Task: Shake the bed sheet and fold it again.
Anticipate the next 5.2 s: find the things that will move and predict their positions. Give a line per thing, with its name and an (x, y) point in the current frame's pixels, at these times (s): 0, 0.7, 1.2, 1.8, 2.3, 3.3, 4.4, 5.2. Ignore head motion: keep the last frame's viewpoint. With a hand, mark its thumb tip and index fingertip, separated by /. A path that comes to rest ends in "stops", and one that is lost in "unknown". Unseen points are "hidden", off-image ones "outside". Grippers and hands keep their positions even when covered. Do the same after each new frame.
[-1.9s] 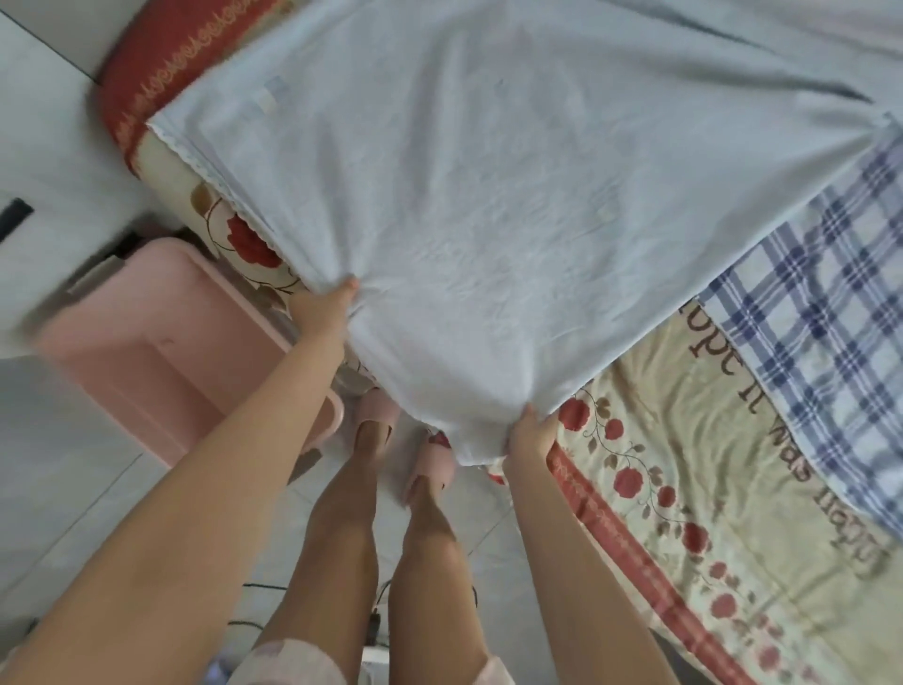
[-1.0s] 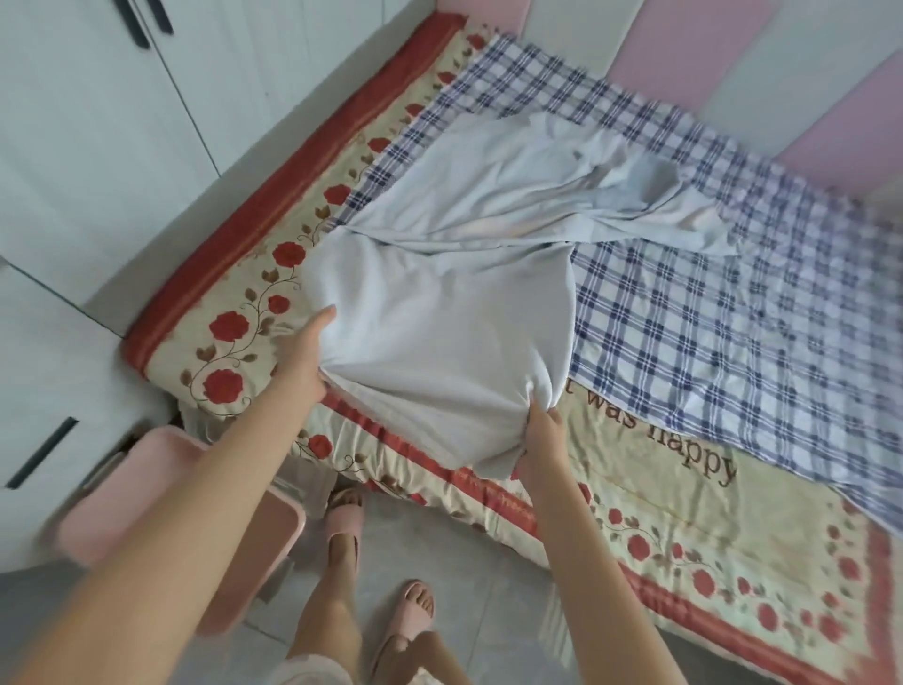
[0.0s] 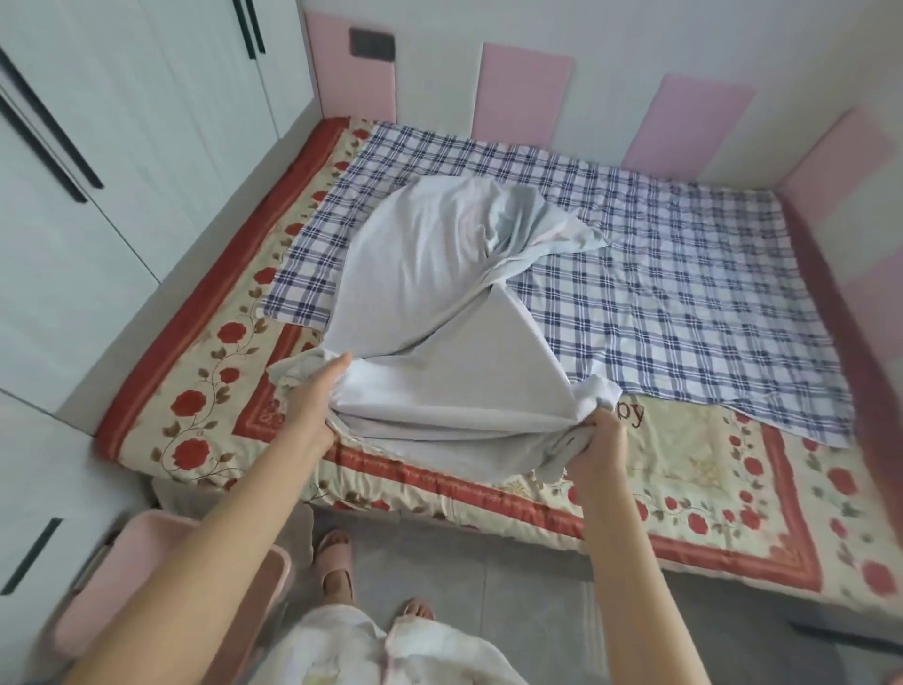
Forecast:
pale grey bed sheet: (451, 311) (460, 359) (492, 174) outside (500, 279) (479, 341) outside (474, 358)
left hand: (353, 344)/(338, 368) (417, 521)/(411, 526) (494, 49)/(488, 40) outside (416, 300)/(405, 282) (428, 362)/(429, 365) outside (350, 466)/(319, 465)
right hand: (574, 423)/(584, 419) (549, 576)/(544, 573) (663, 73)/(666, 67) outside (664, 353)/(663, 343) (555, 429)/(558, 432) outside (562, 520)/(564, 540)

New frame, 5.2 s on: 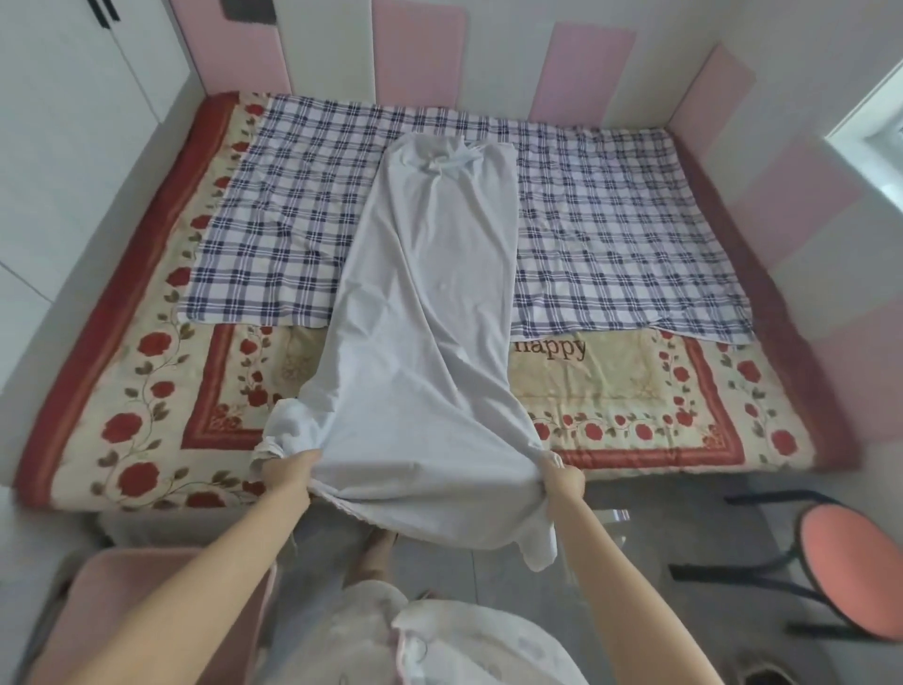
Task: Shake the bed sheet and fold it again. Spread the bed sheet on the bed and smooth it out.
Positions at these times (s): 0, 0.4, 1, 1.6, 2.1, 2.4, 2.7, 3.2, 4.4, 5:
pale grey bed sheet: (426, 325) (425, 354) (429, 259) (475, 99) (433, 292) (423, 332) (429, 327) (431, 319) (422, 290) (426, 312)
left hand: (322, 453)/(289, 460) (285, 524)/(285, 529) (373, 169)/(373, 147) (345, 94)/(349, 92) (356, 382)/(358, 379) (344, 390)/(348, 389) (322, 402)/(315, 405) (301, 396)/(274, 399) (326, 348)/(328, 351) (346, 387)/(332, 396)
right hand: (533, 457)/(537, 475) (498, 554)/(519, 569) (564, 206)/(561, 222) (615, 110)/(607, 123) (511, 385)/(515, 392) (498, 416)/(500, 424) (507, 424)/(511, 432) (485, 421)/(498, 392) (401, 384)/(398, 349) (502, 405)/(520, 403)

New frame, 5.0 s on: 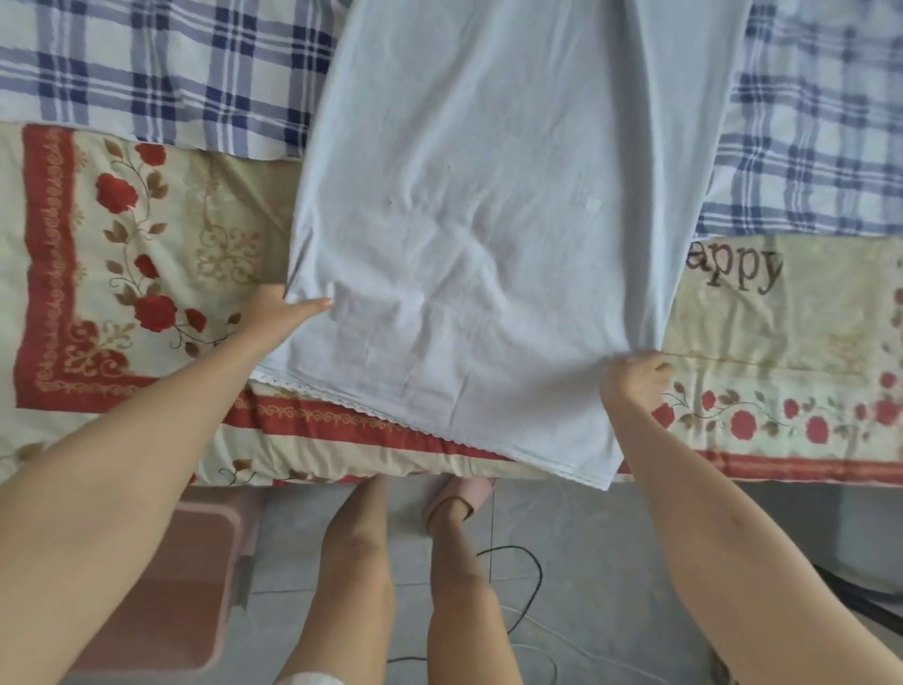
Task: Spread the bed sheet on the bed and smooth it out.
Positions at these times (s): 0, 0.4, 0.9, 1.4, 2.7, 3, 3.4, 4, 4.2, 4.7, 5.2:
pale grey bed sheet: (515, 141) (528, 136) (521, 175) (507, 130) (585, 109) (593, 104) (577, 117) (584, 121) stops
left hand: (331, 299)/(305, 311) (297, 313)/(268, 327) (265, 361)/(243, 364) (448, 361)/(421, 297) (654, 330)/(539, 292) (657, 326)/(541, 287) stops
right hand: (623, 365)/(656, 363) (660, 417)/(660, 392) (603, 464)/(620, 454) (475, 318)/(451, 279) (736, 111)/(725, 116) (731, 100)/(738, 72) (704, 143)/(722, 102) (714, 142)/(716, 133) (721, 131)/(711, 134) (712, 129)/(717, 136) (730, 139)/(732, 140)

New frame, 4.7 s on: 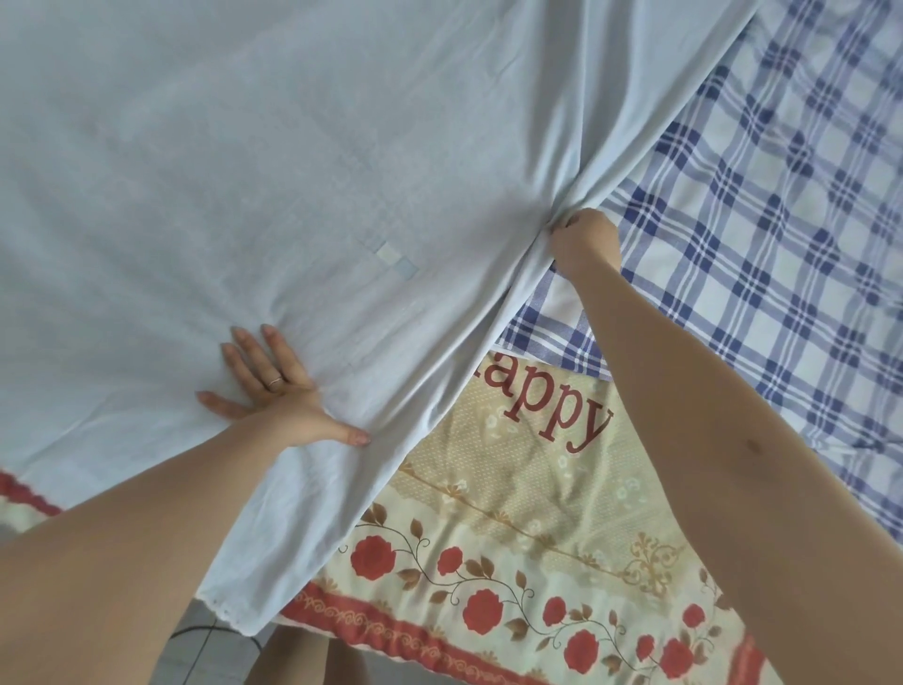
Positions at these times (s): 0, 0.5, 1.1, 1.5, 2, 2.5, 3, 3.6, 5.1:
pale grey bed sheet: (381, 141) (376, 145) (379, 157) (369, 173) (346, 213) (335, 163) (373, 134) (423, 44) outside
left hand: (385, 444)/(256, 329) (383, 444)/(256, 326) (382, 447)/(259, 325) (372, 391)/(287, 326) (358, 532)/(384, 488) (301, 500)/(276, 433) (475, 218)/(371, 109) (501, 188)/(381, 90) outside
right hand: (566, 232)/(561, 240) (586, 254)/(581, 253) (552, 241)/(559, 252) (559, 284)/(594, 254) (514, 329)/(564, 293) (529, 257)/(572, 225) (531, 134)/(544, 85) outside outside

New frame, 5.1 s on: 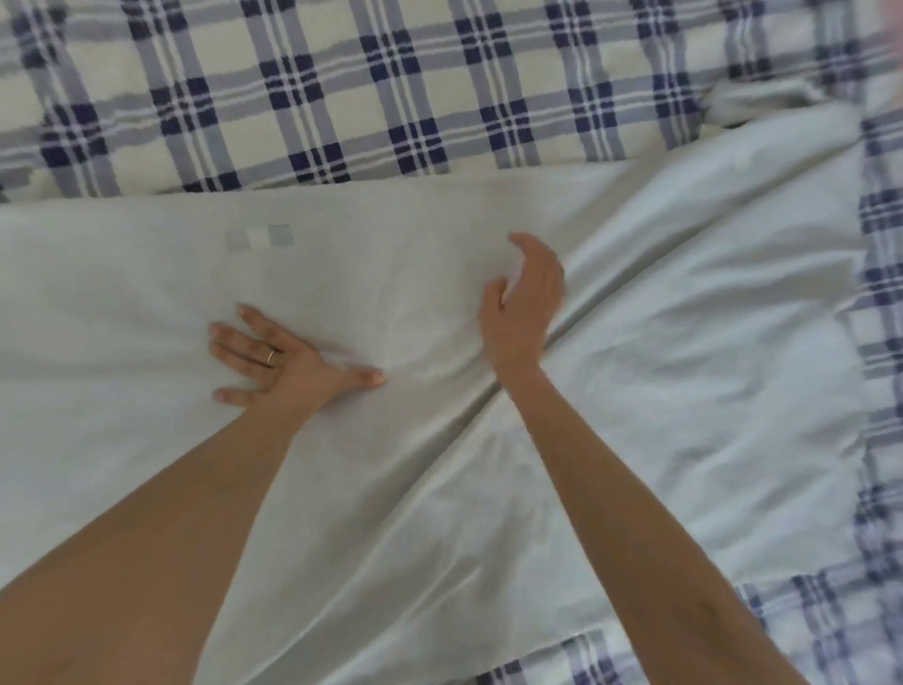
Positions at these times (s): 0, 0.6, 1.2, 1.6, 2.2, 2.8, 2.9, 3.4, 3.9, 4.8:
pale grey bed sheet: (303, 424) (342, 427) (341, 417) (306, 454) (292, 437) (318, 405) (318, 402) (316, 398) (301, 446) (308, 454)
left hand: (399, 379)/(244, 311) (397, 380)/(237, 314) (390, 373)/(232, 312) (293, 321)/(177, 306) (128, 257)/(119, 282) (147, 228)/(138, 213) (137, 220)/(131, 208) (134, 220)/(98, 197) (399, 600)/(380, 549) (417, 638)/(430, 615)
right hand: (502, 278)/(515, 239) (482, 238)/(467, 234) (438, 224)/(435, 202) (459, 255)/(433, 245) (468, 230)/(485, 244) (482, 182)/(486, 185) (487, 181)/(487, 183) (497, 181)/(499, 177) (459, 540)/(473, 489) (520, 564)/(522, 561)

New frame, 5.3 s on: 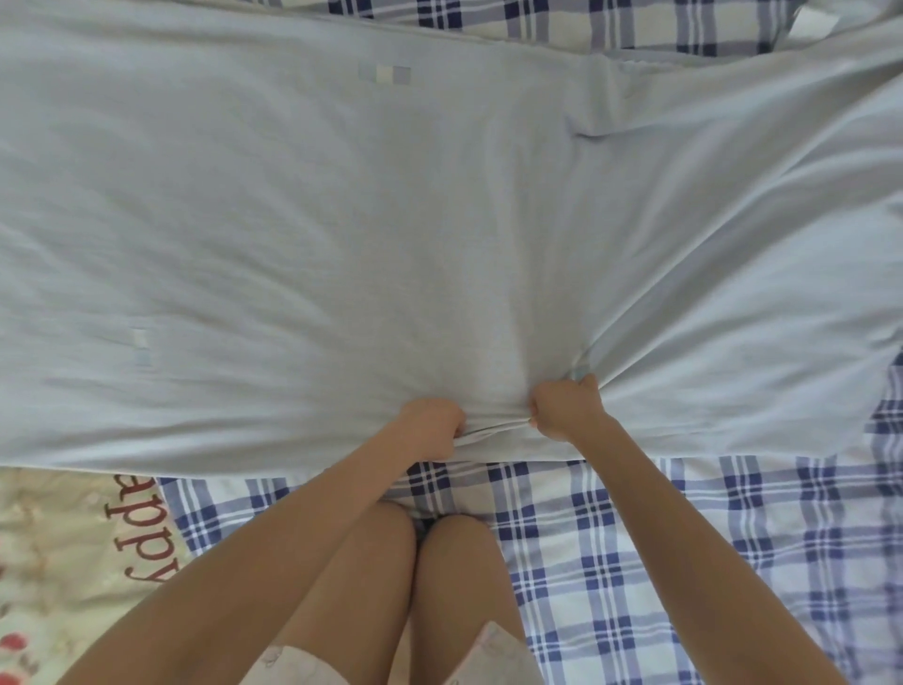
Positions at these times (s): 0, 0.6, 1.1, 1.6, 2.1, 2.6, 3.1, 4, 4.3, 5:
pale grey bed sheet: (381, 247) (401, 267) (408, 271) (406, 280) (420, 282) (442, 282) (438, 287) (493, 250) (505, 232) (492, 238)
left hand: (438, 435)/(445, 436) (458, 471)/(466, 429) (461, 482)/(476, 466) (491, 481)/(491, 478) (503, 507)/(523, 475) (540, 459)/(557, 463) (573, 432)/(590, 388) (580, 211)/(536, 94) (585, 202)/(536, 86) (575, 203)/(535, 86)
right hand: (541, 405)/(540, 410) (566, 437)/(566, 400) (592, 436)/(579, 434) (602, 470)/(589, 466) (652, 458)/(638, 430) (660, 479)/(657, 474) (735, 451)/(737, 446) (696, 66)/(706, 63) (745, 42)/(736, 52) (621, 36)/(636, 36)

